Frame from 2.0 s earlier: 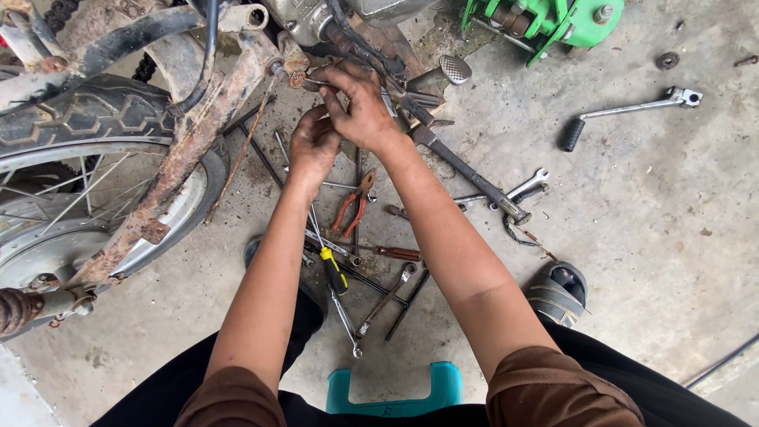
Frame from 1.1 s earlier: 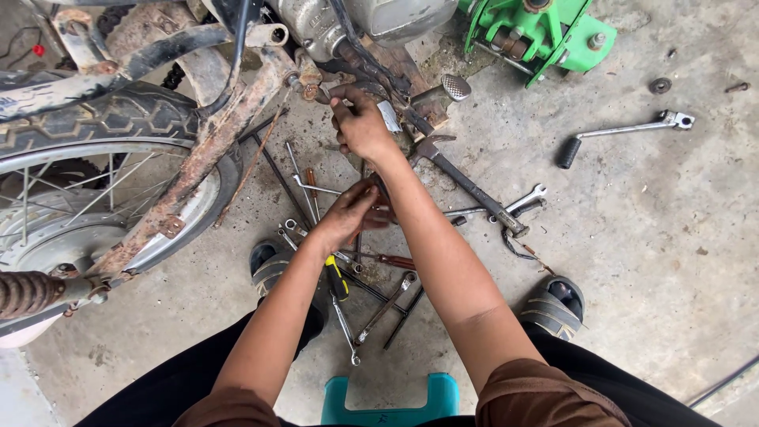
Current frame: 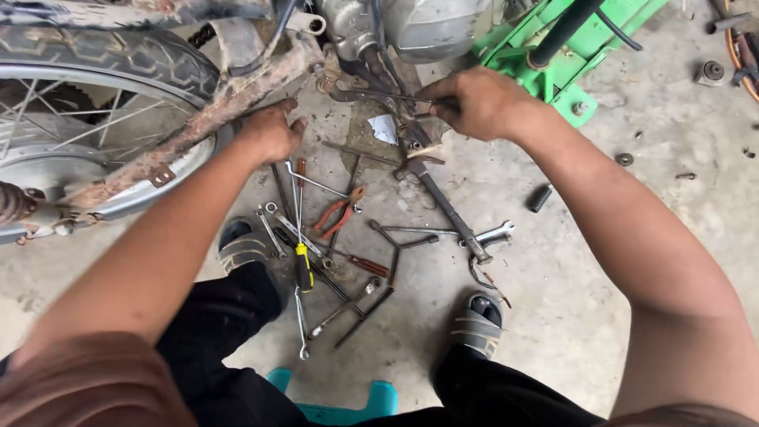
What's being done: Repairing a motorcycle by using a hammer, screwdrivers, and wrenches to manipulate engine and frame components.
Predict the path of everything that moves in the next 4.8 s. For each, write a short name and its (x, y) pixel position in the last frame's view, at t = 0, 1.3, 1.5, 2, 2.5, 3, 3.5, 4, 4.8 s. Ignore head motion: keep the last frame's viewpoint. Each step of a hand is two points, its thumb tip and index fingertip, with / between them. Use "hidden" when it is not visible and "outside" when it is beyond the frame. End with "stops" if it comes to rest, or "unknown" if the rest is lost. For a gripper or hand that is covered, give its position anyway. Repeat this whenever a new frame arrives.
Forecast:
dark-handled thin screwdriver: (409, 98) (389, 89) (385, 90) hidden hidden hidden (368, 123) (341, 106) (330, 95)
left hand: (307, 118)/(292, 101) (330, 120)/(329, 98) (331, 116)/(331, 98) (343, 135)/(345, 120) (300, 160)/(299, 149) (300, 162)/(297, 152) (307, 163)/(308, 153) (349, 118)/(351, 113) (329, 95)/(325, 109)
right hand: (438, 109)/(420, 98) (397, 91)/(394, 93) (398, 93)/(395, 97) (400, 105)/(387, 106) (385, 92)/(378, 70) (363, 87)/(362, 93) (383, 162)/(397, 157) (331, 134)/(346, 124) (361, 63)/(348, 73)

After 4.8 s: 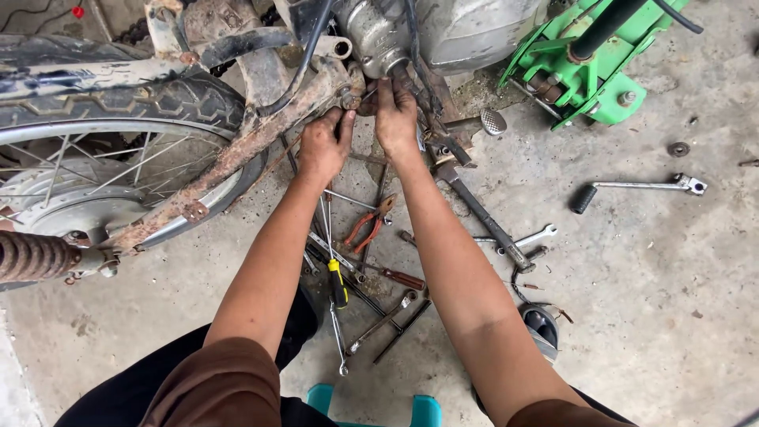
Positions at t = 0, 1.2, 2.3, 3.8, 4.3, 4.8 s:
claw hammer: (479, 213) (479, 213) (479, 213) (436, 223) (373, 189) (375, 174)
dark-handled thin screwdriver: (352, 109) (356, 110) (359, 113) (346, 225) stops
left hand: (352, 112)/(348, 126) (352, 118)/(347, 137) (361, 124)/(356, 141) (317, 147)/(323, 103) (298, 145)/(297, 87) (294, 141)/(285, 110)
right hand: (383, 76)/(370, 88) (371, 75)/(362, 90) (384, 81)/(375, 88) (426, 208)/(437, 202) (370, 168)/(372, 168) (373, 161)/(375, 163)

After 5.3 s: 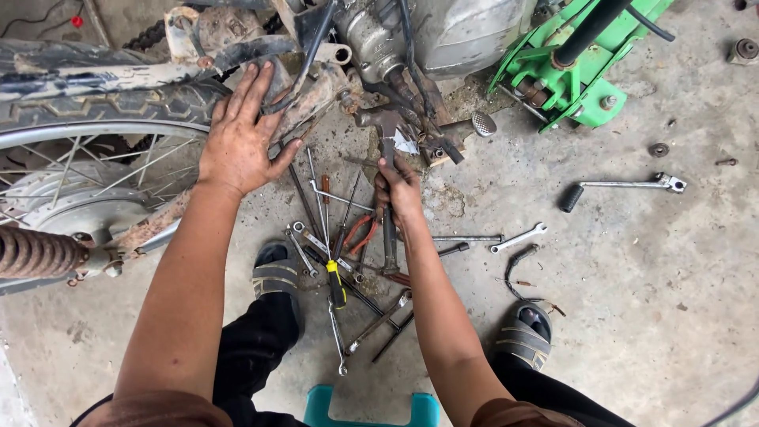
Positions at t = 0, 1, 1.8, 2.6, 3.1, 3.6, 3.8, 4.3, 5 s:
claw hammer: (388, 176) (369, 197) (345, 199) (364, 183) (338, 195) (373, 209) (365, 199) (334, 205) (347, 198)
left hand: (299, 143)/(286, 112) (300, 148)/(281, 117) (302, 143)/(294, 94) (303, 141)/(298, 93) (306, 146)/(300, 92) (304, 144)/(290, 117) (302, 145)/(293, 105) (297, 141)/(293, 93) (299, 143)/(294, 97)
right hand: (378, 164)/(384, 169) (363, 173)/(366, 181) (334, 191)/(337, 171) (356, 165)/(362, 153) (335, 202)/(330, 188) (393, 180)/(370, 175) (393, 173)/(370, 173) (376, 169)/(355, 177) (389, 166)/(369, 173)

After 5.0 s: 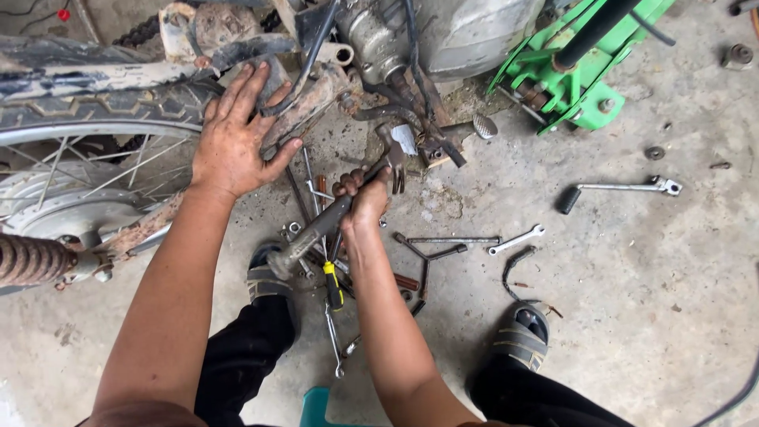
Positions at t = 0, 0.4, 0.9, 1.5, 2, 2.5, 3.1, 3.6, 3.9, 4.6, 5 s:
claw hammer: (347, 199) (393, 184) (389, 172) (373, 180) (364, 184) (361, 188) (316, 181) (332, 172) (335, 179) (349, 169) (342, 177)
left hand: (297, 143)/(292, 95) (298, 144)/(291, 97) (301, 144)/(293, 87) (302, 145)/(292, 91) (303, 144)/(295, 89) (306, 145)/(297, 84) (309, 144)/(298, 77) stops
right hand: (388, 166)/(368, 173) (405, 149)/(380, 161) (393, 145)/(384, 152) (388, 154)/(407, 128) (395, 155)/(416, 138) (398, 170)/(417, 140) (387, 160)/(393, 129) (394, 142)/(405, 106) (394, 146)/(400, 119) (398, 139)/(406, 106) (395, 136)/(405, 101)

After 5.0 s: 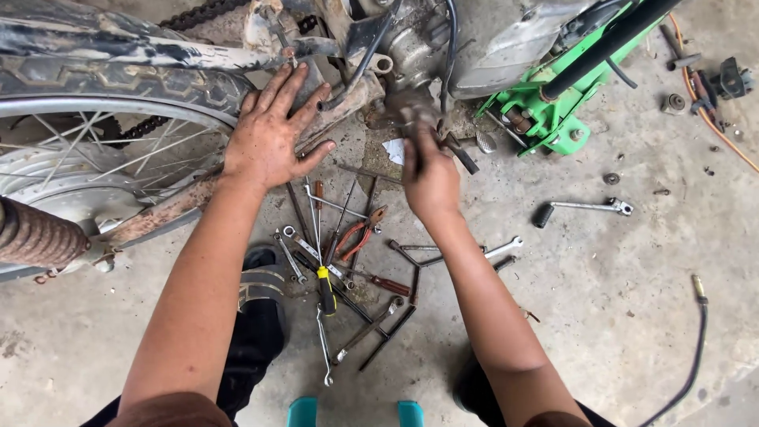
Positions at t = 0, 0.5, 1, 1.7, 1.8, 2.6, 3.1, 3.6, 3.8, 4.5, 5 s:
claw hammer: (425, 166) (451, 253) (472, 251) stops
orange-handled pliers: (362, 232) (362, 232) (362, 232) (362, 232) (362, 232) (359, 231) (397, 196) (386, 137) (384, 137) (382, 140) (374, 135)
red-handled screwdriver: (384, 282) (384, 282) (388, 273) (392, 261) (401, 247) (406, 261) stops
left hand: (332, 145)/(326, 82) (330, 141)/(324, 85) (330, 141)/(322, 81) (331, 142)/(324, 82) (330, 139)/(322, 81) (326, 142)/(319, 81) (324, 137)/(322, 82) (326, 135)/(323, 81) (325, 135)/(322, 82) (326, 151)/(322, 103) (392, 149)/(380, 156)
right hand: (409, 146)/(419, 116) (417, 234)/(420, 219) (350, 293)/(356, 263) (393, 276)/(381, 268) (402, 264)/(403, 245) (339, 226)/(357, 238) (390, 193)/(394, 182) (379, 156)/(374, 146) (381, 157)/(374, 149) (362, 169)/(381, 172) (347, 172)/(350, 178)

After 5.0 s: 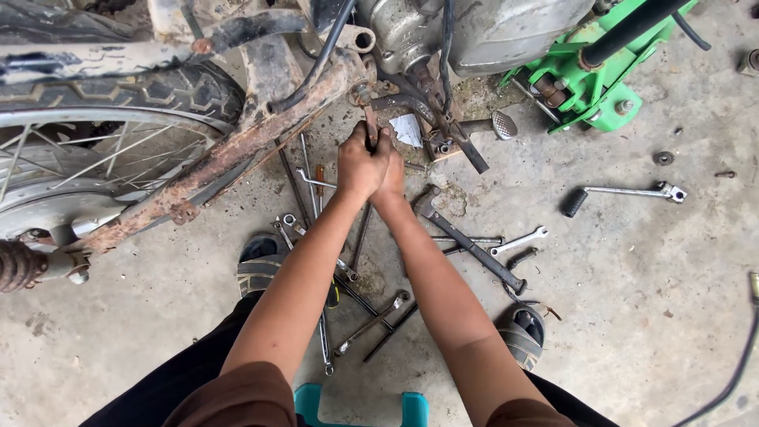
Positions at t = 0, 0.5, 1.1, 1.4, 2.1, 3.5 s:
orange-handled pliers: (370, 122) (369, 126) (363, 134) (373, 131) (376, 154) (375, 151)
left hand: (394, 135)/(383, 142) (391, 145)/(385, 145) (371, 148)/(360, 153) (385, 151)/(378, 155) (414, 123)/(406, 156) (405, 134)/(384, 165)
right hand: (348, 159)/(352, 165) (358, 154)/(362, 158) (360, 160)/(365, 163) (378, 154)/(381, 158) (363, 191)/(359, 182) (383, 223)/(382, 203)

